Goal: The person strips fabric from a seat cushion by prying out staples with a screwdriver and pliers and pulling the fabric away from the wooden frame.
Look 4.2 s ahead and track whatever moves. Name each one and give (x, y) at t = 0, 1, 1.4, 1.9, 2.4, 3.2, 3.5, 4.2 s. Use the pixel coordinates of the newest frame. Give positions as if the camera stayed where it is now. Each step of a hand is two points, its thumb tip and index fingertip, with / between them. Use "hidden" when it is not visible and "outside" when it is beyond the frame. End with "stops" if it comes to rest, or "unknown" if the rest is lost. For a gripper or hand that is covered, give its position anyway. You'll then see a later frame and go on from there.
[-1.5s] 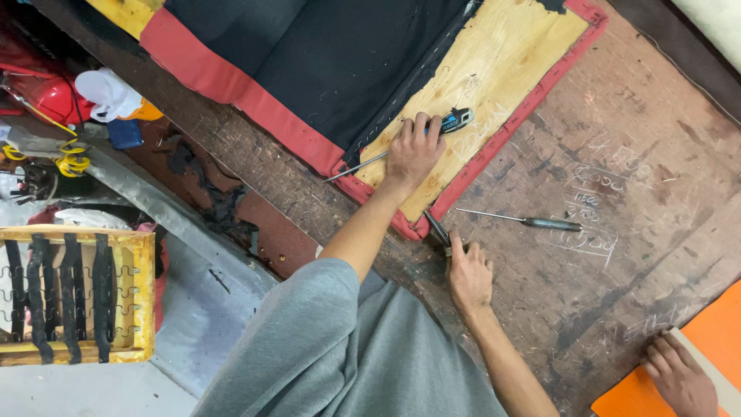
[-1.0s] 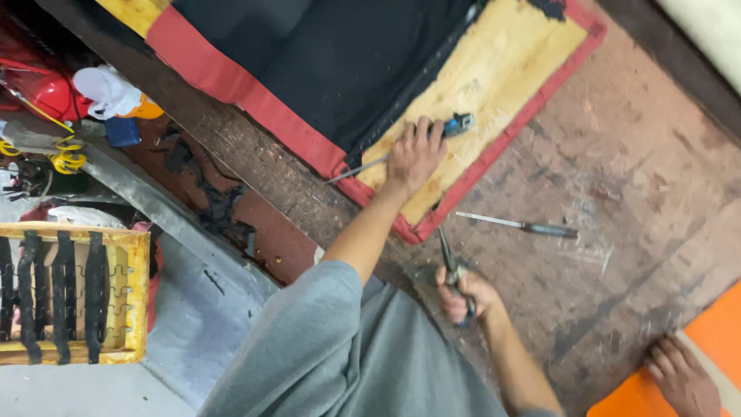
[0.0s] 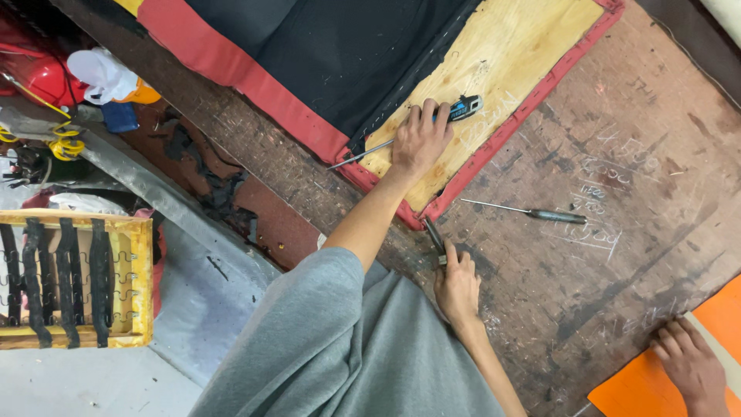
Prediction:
needle-nose pliers: (441, 255) (436, 258) (441, 249) (444, 259) (434, 251) (445, 280) (448, 278) (510, 322)
right hand: (440, 271)/(449, 242) (435, 258)/(419, 253) (443, 261)/(450, 247) (437, 267)/(445, 247) (434, 265)/(441, 239) (453, 272)/(442, 281) (435, 279)/(431, 280) (490, 330)/(492, 323)

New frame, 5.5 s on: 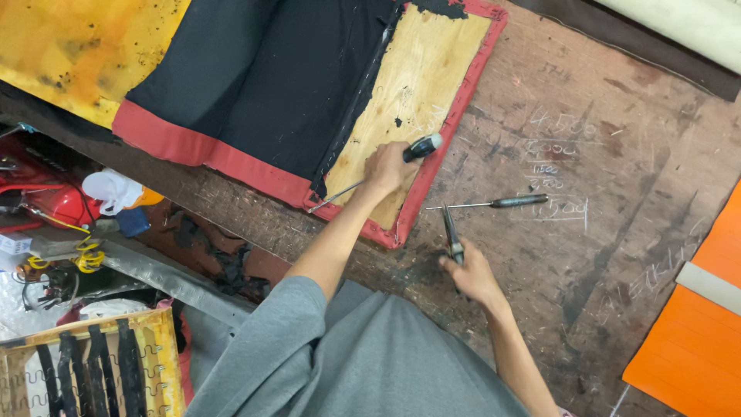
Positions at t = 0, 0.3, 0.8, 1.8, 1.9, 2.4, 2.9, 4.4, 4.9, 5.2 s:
screwdriver with blue and black handle: (391, 167) (385, 161) (385, 162) (347, 119) (347, 119) (347, 119) (379, 224) (372, 246) (368, 219) (378, 218)
needle-nose pliers: (455, 248) (449, 209) (440, 204) (436, 204) (444, 213) (448, 276) (445, 284) (440, 205) stops
left hand: (421, 162)/(410, 156) (416, 168)/(400, 152) (417, 166)/(402, 151) (375, 116)/(358, 107) (375, 117)/(358, 108) (373, 116)/(358, 108) (410, 225)/(395, 208) (380, 249)/(390, 230) (379, 226)/(373, 216) (388, 230)/(383, 221)
right hand: (443, 260)/(449, 245) (437, 222)/(437, 213) (435, 210)/(441, 199) (428, 200)/(437, 205) (432, 205)/(440, 212) (434, 276)/(441, 270) (431, 286)/(438, 278) (416, 209)/(428, 201) stops

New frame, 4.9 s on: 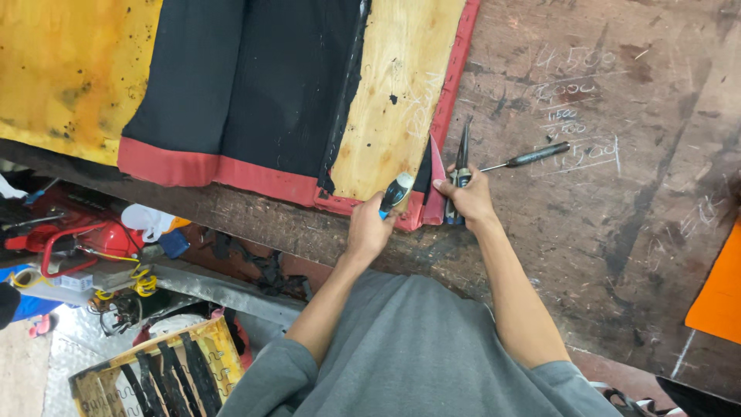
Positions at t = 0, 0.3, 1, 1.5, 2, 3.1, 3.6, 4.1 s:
screwdriver with blue and black handle: (384, 206) (395, 203) (394, 198) (413, 193) (418, 192) (417, 209) (420, 224) (419, 224)
needle-nose pliers: (461, 175) (458, 175) (460, 199) (457, 201) (456, 202) (462, 205) (468, 210) (485, 218)
left hand: (397, 211)/(388, 202) (407, 213)/(400, 205) (408, 210)/(399, 209) (425, 204)/(418, 199) (429, 200)/(420, 197) (440, 236)/(425, 209) (434, 225)/(422, 210) (434, 226)/(422, 208)
right hand: (435, 183)/(448, 173) (434, 185)/(447, 174) (438, 200)/(447, 190) (437, 204)/(445, 191) (437, 204)/(446, 194) (439, 209)/(448, 199) (446, 211)/(452, 202) (465, 222)/(473, 209)

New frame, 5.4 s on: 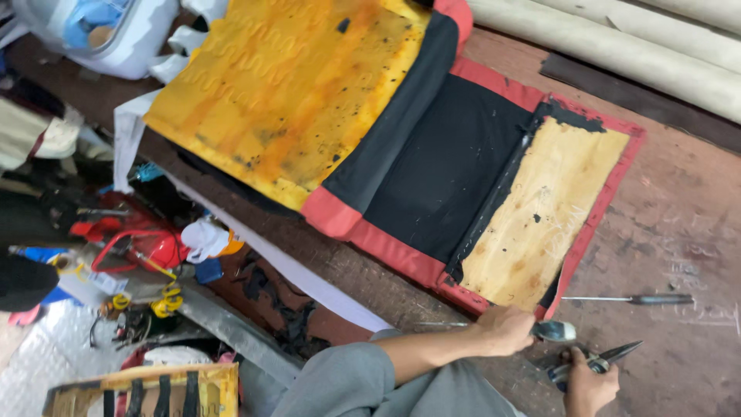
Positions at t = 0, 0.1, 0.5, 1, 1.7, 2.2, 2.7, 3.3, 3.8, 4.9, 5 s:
screwdriver with blue and black handle: (515, 329) (505, 311) (479, 290) stops
needle-nose pliers: (594, 363) (595, 366) (579, 353) stops
left hand: (529, 340)/(519, 332) (517, 324)/(511, 315) (501, 310)/(488, 287) (503, 314)/(498, 292) (500, 315)/(488, 291) (501, 318)/(489, 292) stops
right hand: (574, 347)/(596, 360) (578, 347)/(608, 364) (569, 340)/(599, 351) stops

